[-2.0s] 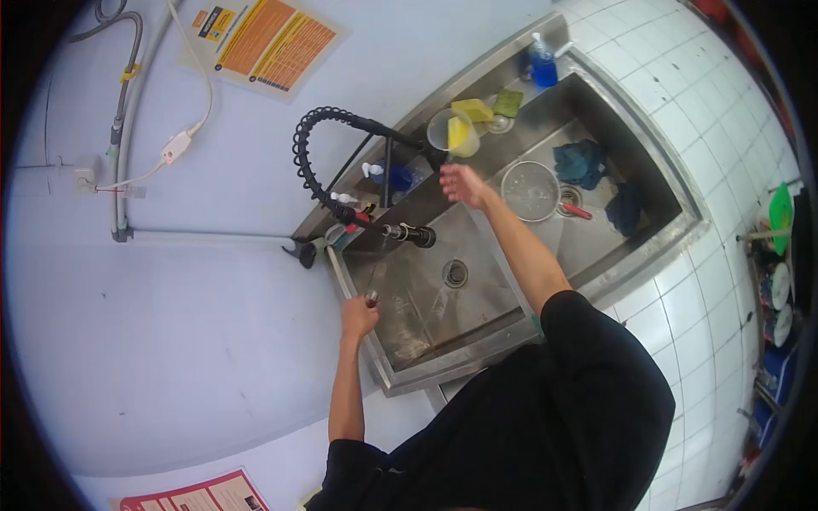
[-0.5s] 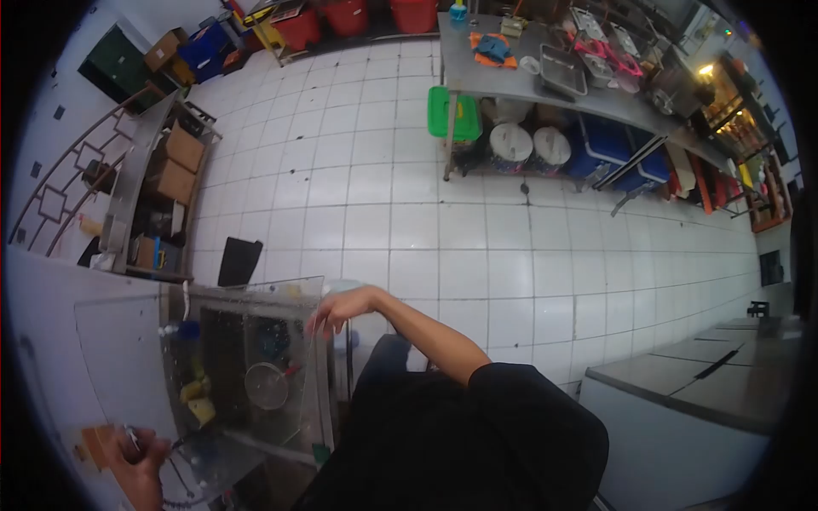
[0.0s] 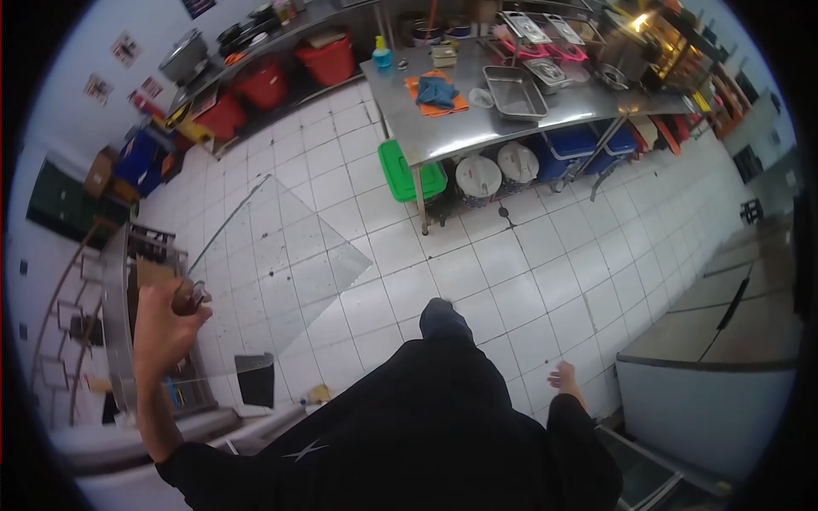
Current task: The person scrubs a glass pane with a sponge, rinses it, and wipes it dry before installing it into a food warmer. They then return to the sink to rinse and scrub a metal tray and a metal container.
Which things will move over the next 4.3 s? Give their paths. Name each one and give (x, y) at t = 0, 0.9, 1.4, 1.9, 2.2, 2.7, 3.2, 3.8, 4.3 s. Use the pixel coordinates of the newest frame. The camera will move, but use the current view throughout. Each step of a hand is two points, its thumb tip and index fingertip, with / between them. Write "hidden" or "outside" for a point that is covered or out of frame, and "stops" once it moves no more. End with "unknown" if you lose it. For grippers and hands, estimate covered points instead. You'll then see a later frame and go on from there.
clear glass pane with handle: (266, 287) (346, 24) (392, 18) (418, 32) (423, 36) (424, 34) (424, 31) (428, 28) (419, 28)
blue cloth: (436, 92) (436, 92) (448, 112) (423, 123) (427, 116) (443, 82) (430, 60) (414, 40) (392, 52)
left hand: (203, 313)/(188, 309) (334, 11)/(333, 12) outside (417, 12)/(417, 11) (421, 15)/(421, 15) (430, 2)/(438, 10) (431, 2)/(441, 11) stops
right hand: (557, 364)/(555, 366) (441, 97)/(448, 93) (465, 106)/(459, 99) (443, 116)/(434, 105) (431, 106)/(435, 100) (436, 66)/(455, 61) (412, 40)/(432, 37) (429, 16)/(433, 23) (399, 28)/(408, 31)

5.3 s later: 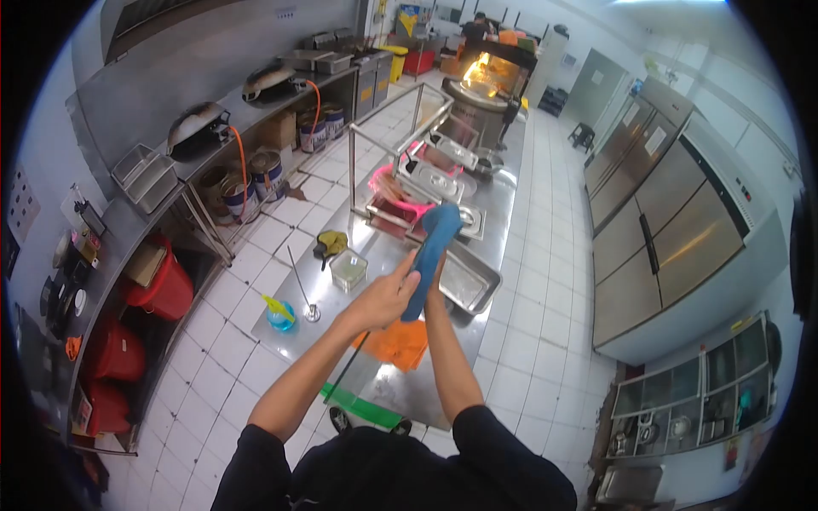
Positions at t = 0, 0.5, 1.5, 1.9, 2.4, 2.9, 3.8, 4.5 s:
clear glass pane with handle: (396, 313) (400, 315) (418, 321) (423, 323) (426, 323) (420, 317) (424, 323) (413, 330)
blue cloth: (432, 253) (430, 249) (425, 260) (390, 327) (411, 290) (429, 253) (404, 337) (413, 320)
right hand: (439, 246)/(429, 236) (433, 233)/(441, 215) (417, 269)/(430, 244) (395, 311)/(399, 303) (403, 288)/(419, 275) (415, 254)/(422, 241) (383, 353)/(394, 335) (395, 334)/(406, 320)

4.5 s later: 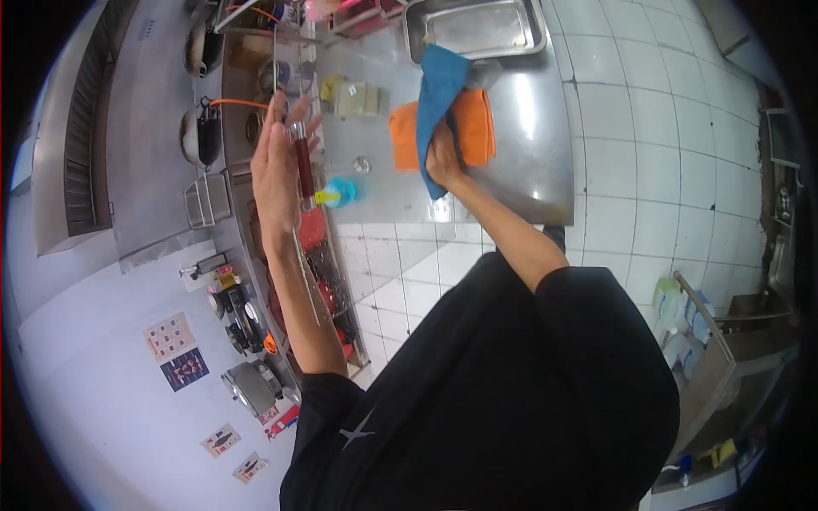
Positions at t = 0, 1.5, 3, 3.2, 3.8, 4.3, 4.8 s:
clear glass pane with handle: (371, 164) (336, 184) (293, 218) (294, 223) (361, 200) (387, 170) (353, 168)
blue cloth: (437, 109) (358, 290) (370, 180) (363, 182) (395, 209) (427, 171) (377, 124)
left hand: (278, 122)/(282, 97) (283, 124)/(290, 89) (293, 223)/(277, 155) (301, 232)/(275, 152) (337, 124)/(367, 101) (340, 113)/(353, 95) (270, 147)/(267, 128)
right hand: (426, 141)/(429, 114) (366, 302)/(351, 277) (334, 122)/(348, 123) (314, 139)/(335, 142) (358, 156)/(365, 154) (379, 120)/(388, 124) (293, 118)/(323, 109)

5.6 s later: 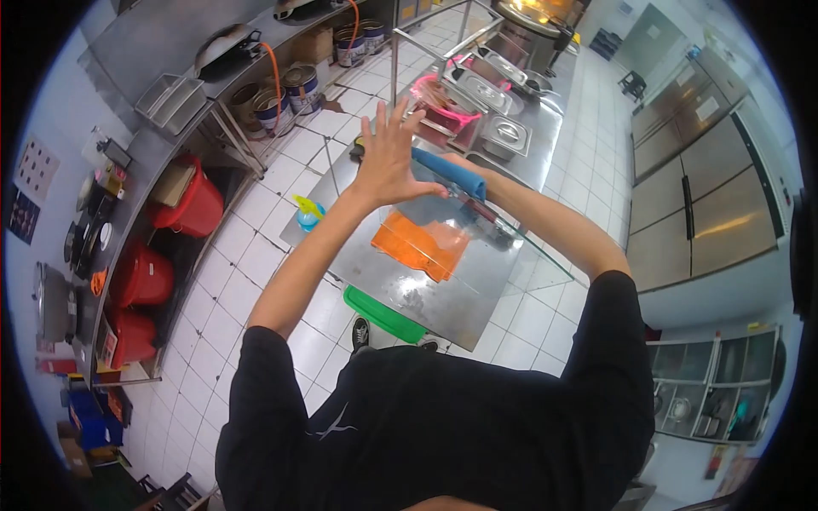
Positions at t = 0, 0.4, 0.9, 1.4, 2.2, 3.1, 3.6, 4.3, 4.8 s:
clear glass pane with handle: (445, 224) (441, 231) (447, 226) (457, 222) (476, 226) (473, 243) (469, 229) (472, 243) (476, 238)
blue cloth: (447, 176) (460, 205) (432, 223) (506, 260) (593, 337) (495, 246) (413, 207) (488, 290) (536, 260)
left hand: (446, 193)/(425, 112) (444, 194)/(429, 108) (444, 192)/(434, 117) (436, 193)/(433, 128) (484, 203)/(472, 190) (487, 175)/(479, 191) (488, 154)/(482, 171) (487, 199)/(498, 190) (489, 198)/(495, 189)
right hand: (419, 155)/(402, 156) (445, 168)/(426, 167) (424, 211)/(407, 207) (518, 264)/(500, 258) (593, 355)/(605, 337) (477, 219)/(507, 217) (401, 189)/(405, 176) (477, 245)/(494, 252) (550, 241)/(561, 248)

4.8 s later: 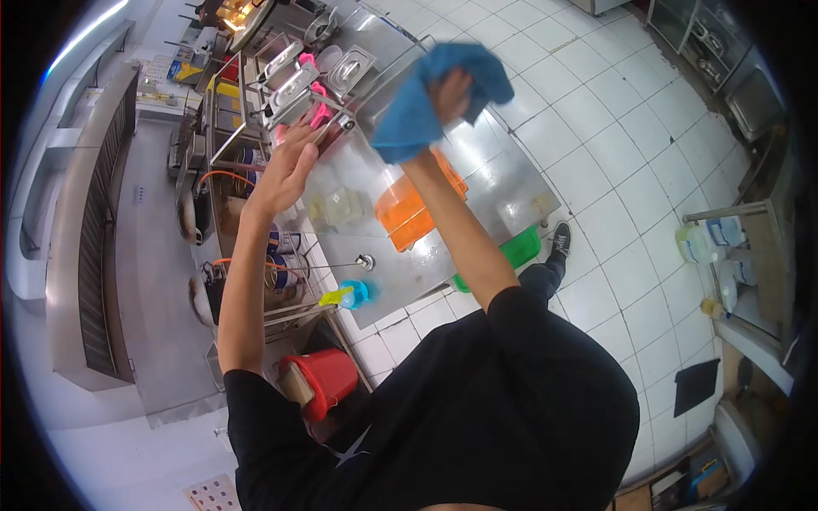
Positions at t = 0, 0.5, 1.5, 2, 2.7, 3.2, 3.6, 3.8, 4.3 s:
clear glass pane with handle: (373, 166) (372, 166) (350, 173) (345, 179) (347, 182) (347, 182) (345, 187) stops
blue cloth: (437, 96) (464, 175) (390, 230) (325, 204) (354, 181) (417, 232) (475, 189) (444, 190) (471, 125)
left hand: (317, 146)/(326, 129) (314, 144)/(326, 125) (310, 129)/(329, 117) (313, 128)/(338, 116) stops
right hand: (410, 73)/(435, 58) (434, 162)/(467, 146) (384, 246)/(367, 246) (292, 231)/(275, 212) (316, 208)/(302, 179) (406, 250)/(395, 243) (452, 200)/(444, 196) (422, 199)/(418, 197) (484, 97)/(477, 90)

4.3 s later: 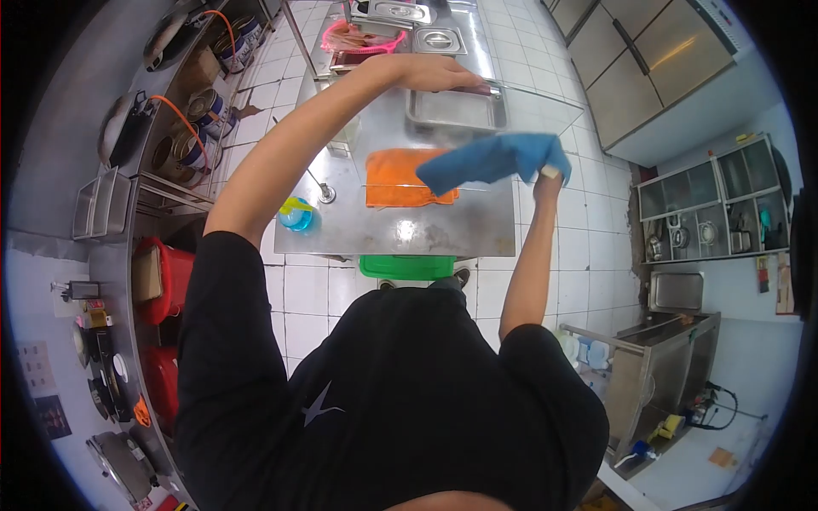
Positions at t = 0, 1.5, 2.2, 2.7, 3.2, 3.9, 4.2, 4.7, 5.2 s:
clear glass pane with handle: (441, 137) (425, 133) (439, 134) (441, 131) (423, 128) (482, 128) (474, 141) (476, 144) (484, 124)
blue cloth: (496, 158) (463, 96) (406, 81) (391, 208) stops
left hand: (481, 83)/(476, 85) (348, 15)/(365, 28) (329, 12)/(383, 36) (377, 41)/(384, 62) (348, 27)/(374, 50) (382, 249)/(386, 259) (420, 221)/(419, 232) (415, 252)/(414, 262) (443, 290)/(443, 300)
right hand: (542, 157)/(538, 148) (429, 92)/(433, 71) (356, 77)/(358, 54) (402, 211)/(394, 205) (437, 80)/(454, 90) (444, 84)/(447, 95) (431, 89)/(429, 90) (437, 86)/(432, 87) (451, 87)/(456, 95)

